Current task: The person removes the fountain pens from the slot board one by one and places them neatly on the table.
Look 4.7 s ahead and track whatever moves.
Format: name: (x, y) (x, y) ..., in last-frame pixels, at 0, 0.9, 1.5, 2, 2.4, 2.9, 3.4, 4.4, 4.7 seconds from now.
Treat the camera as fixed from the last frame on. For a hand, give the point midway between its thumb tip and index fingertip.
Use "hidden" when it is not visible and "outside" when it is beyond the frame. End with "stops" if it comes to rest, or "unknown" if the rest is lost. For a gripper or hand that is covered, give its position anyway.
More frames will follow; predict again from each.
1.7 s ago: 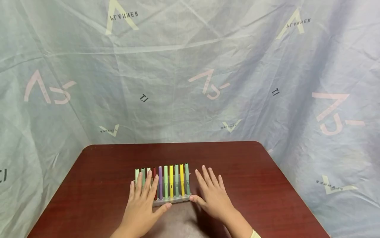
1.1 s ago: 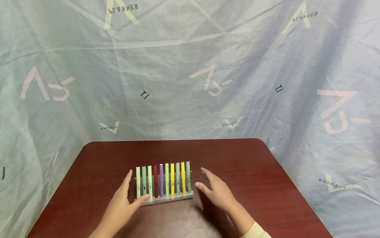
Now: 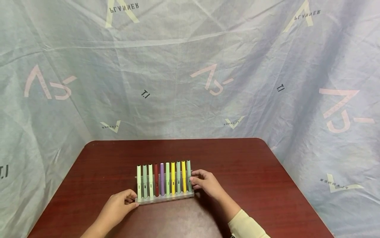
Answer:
grey-green fountain pen: (189, 176) (193, 172) (204, 175) (200, 185) stops
right hand: (192, 177) (195, 174) (205, 176) (201, 186) (201, 187) (202, 186) (202, 181) (186, 180) (186, 182)

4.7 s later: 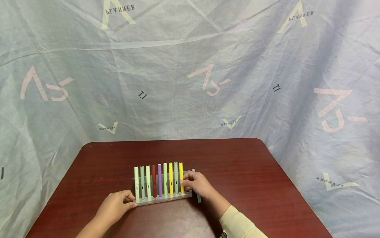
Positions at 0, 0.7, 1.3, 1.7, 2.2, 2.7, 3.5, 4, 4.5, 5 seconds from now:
yellow fountain pen: (182, 178) (182, 179) (191, 182) (198, 178) (204, 180) (202, 183) (201, 184) stops
right hand: (183, 182) (183, 181) (191, 183) (200, 179) (205, 180) (203, 184) (203, 182) (204, 177) (189, 177) (178, 179)

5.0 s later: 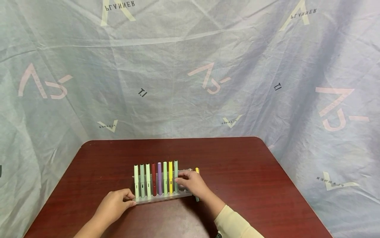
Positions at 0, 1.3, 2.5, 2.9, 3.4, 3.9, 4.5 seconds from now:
grey-green fountain pen: (176, 177) (175, 179) (193, 179) (204, 176) (205, 183) stops
right hand: (178, 178) (176, 181) (194, 181) (204, 177) (206, 182) stops

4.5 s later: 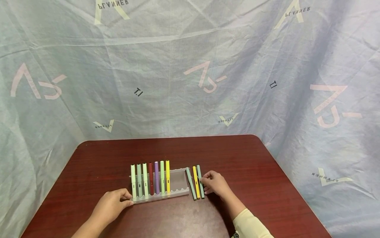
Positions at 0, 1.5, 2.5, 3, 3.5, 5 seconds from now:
yellow fountain pen: (168, 177) (168, 177) (168, 175) (171, 179) (178, 178) (204, 174)
right hand: (204, 179) (170, 180) (169, 180) (172, 182) (179, 181) (205, 175)

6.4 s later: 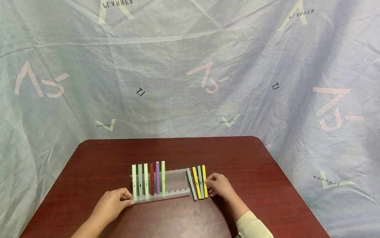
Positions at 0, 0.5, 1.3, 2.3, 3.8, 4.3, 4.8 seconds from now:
light green fountain pen: (163, 178) (163, 178) (163, 178) (163, 178) (173, 178) (180, 177) (184, 177)
right hand: (207, 183) (207, 182) (201, 175) (165, 182) (173, 182) (179, 181) (184, 180)

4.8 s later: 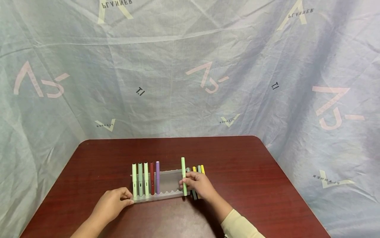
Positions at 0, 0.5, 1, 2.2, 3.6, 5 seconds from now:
light green fountain pen: (184, 177) (192, 175) (205, 172) (208, 180) stops
right hand: (184, 180) (192, 178) (206, 173) (209, 179) (211, 174) (163, 182)

